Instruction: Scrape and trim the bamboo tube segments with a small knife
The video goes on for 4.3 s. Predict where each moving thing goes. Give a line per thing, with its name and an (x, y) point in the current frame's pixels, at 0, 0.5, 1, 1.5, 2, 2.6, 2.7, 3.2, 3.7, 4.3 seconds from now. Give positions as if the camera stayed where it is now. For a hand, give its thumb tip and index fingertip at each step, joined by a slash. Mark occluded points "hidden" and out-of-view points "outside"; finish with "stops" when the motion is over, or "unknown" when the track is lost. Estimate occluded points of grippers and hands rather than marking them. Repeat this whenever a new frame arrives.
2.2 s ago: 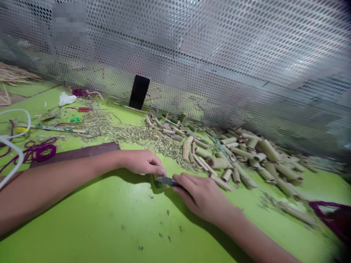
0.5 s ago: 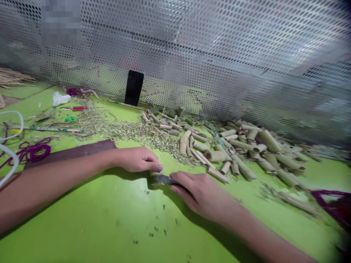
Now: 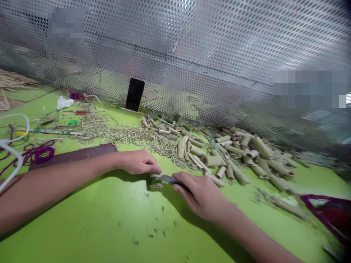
right hand: (173, 184)/(171, 187) (168, 184)/(167, 185) (169, 188)/(170, 191) (167, 187)/(168, 190) (170, 182)/(169, 184) (167, 185)/(168, 188) (170, 187)/(170, 190) (165, 188)/(167, 191) (167, 183)/(168, 185) (165, 184)/(167, 187)

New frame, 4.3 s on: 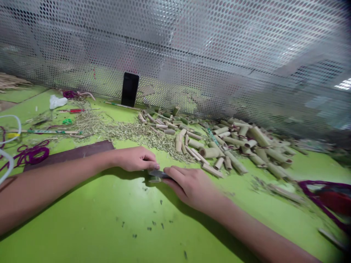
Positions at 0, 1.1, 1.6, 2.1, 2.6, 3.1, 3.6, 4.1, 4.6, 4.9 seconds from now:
right hand: (163, 178)/(165, 180) (165, 181)/(167, 184) (169, 178)/(168, 179) (164, 177)/(165, 177) (164, 178)/(166, 180) (170, 176)/(168, 177) (164, 176)/(164, 179) (169, 176)/(167, 177) (163, 177)/(164, 178) (165, 179)/(166, 184)

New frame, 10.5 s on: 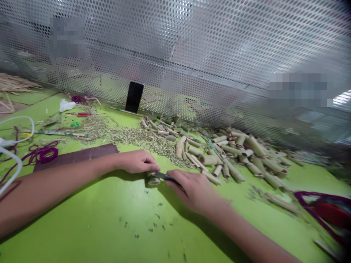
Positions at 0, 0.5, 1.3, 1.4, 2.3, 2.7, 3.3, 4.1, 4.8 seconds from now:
right hand: (168, 179)/(166, 182) (164, 183)/(166, 187) (166, 183)/(165, 185) (165, 182)/(165, 184) (165, 188)/(168, 193) (170, 181)/(167, 183) (165, 181)/(166, 185) stops

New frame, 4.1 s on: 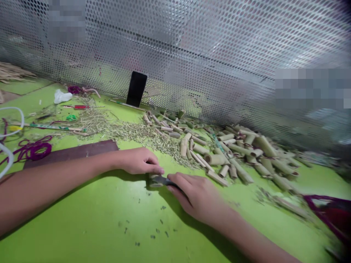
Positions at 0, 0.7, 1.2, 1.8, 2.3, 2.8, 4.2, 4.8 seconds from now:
small dark metal knife: (167, 181) (166, 179) (173, 185) (167, 180) (168, 181) (168, 181) (167, 195) (166, 179)
right hand: (170, 184)/(169, 186) (168, 183)/(168, 186) (175, 188)/(173, 191) (168, 183)/(169, 185) (169, 186)/(170, 189) (172, 184)/(171, 184) (170, 193)/(171, 198) (168, 183)/(167, 184)

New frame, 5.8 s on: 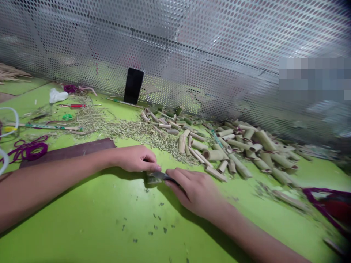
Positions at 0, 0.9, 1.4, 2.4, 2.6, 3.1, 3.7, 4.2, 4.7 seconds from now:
small dark metal knife: (165, 177) (167, 190) (165, 177) (170, 179) (164, 175) stops
right hand: (167, 180)/(167, 180) (169, 190)/(169, 193) (166, 180)/(166, 181) (171, 183)/(170, 183) (165, 178)/(166, 180) (166, 182)/(169, 187) (167, 180)/(166, 182) (165, 180)/(163, 178) (164, 180)/(166, 184)

